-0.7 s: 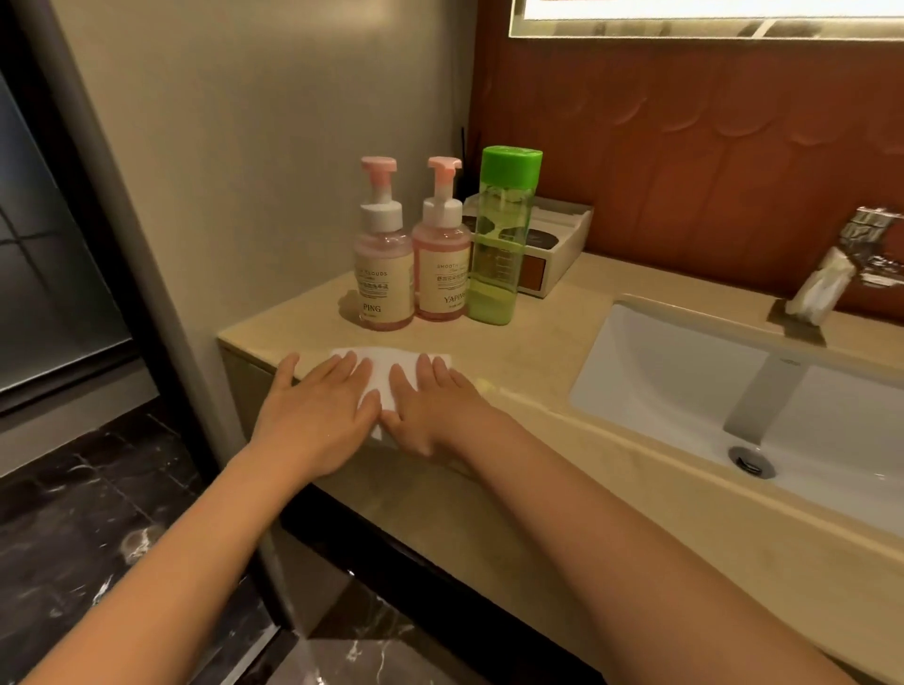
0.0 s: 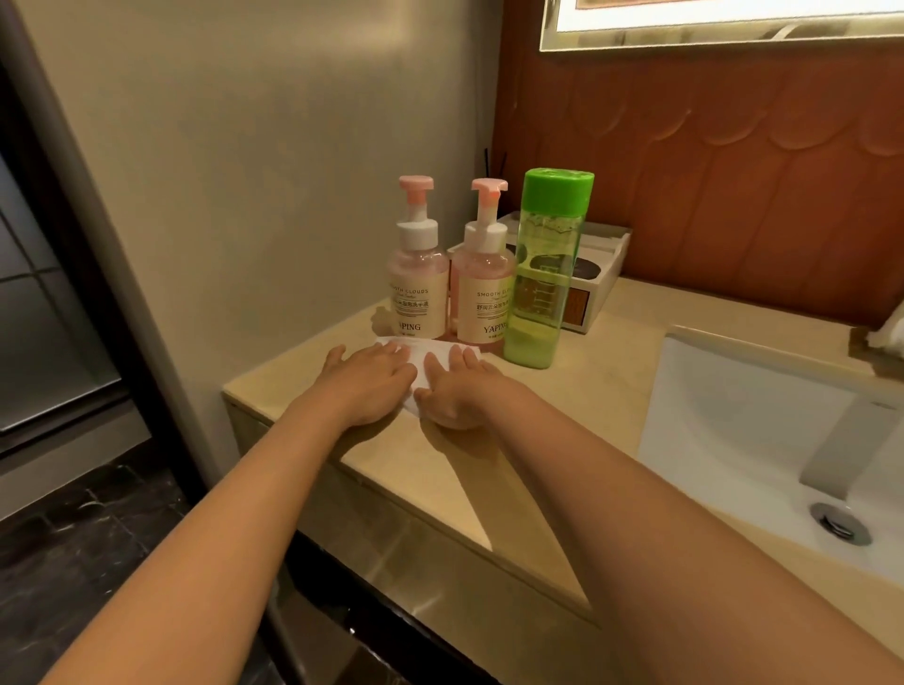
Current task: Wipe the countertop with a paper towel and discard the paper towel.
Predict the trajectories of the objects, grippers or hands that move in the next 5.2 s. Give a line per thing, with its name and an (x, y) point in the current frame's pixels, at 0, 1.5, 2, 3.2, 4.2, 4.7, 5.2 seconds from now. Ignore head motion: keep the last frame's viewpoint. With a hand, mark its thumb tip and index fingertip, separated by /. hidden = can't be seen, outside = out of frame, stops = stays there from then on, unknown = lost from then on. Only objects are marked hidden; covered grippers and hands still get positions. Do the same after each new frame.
white paper towel: (420, 364) (544, 383) (544, 356) (462, 426) (779, 647) outside hidden
left hand: (405, 362)/(409, 342) (535, 378)/(536, 357) (541, 353)/(532, 343) (449, 427)/(457, 390) (785, 673)/(782, 575) outside unknown
right hand: (414, 387)/(430, 348) (543, 402)/(548, 367) (542, 372)/(542, 344) (468, 451)/(466, 398) outside/(765, 561) outside unknown

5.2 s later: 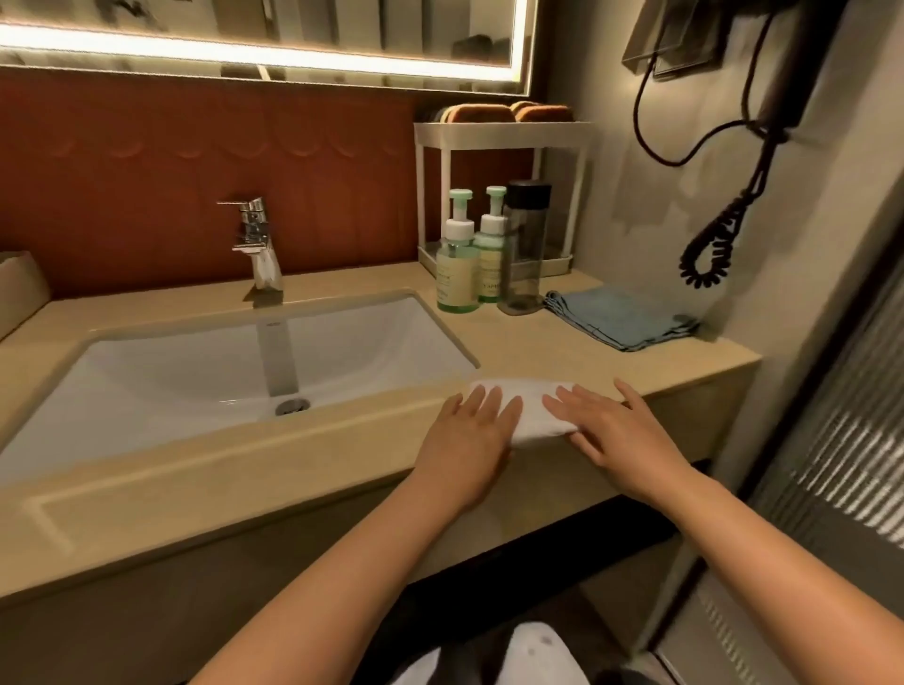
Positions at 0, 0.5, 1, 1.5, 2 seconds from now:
white paper towel: (530, 410) (659, 470) (743, 607) (696, 681) outside
left hand: (510, 436)/(519, 387) (614, 458)/(608, 461) (689, 553)/(698, 567) outside/(673, 675) outside
right hand: (561, 424)/(537, 386) (683, 461)/(672, 479) (783, 593)/(769, 607) outside outside

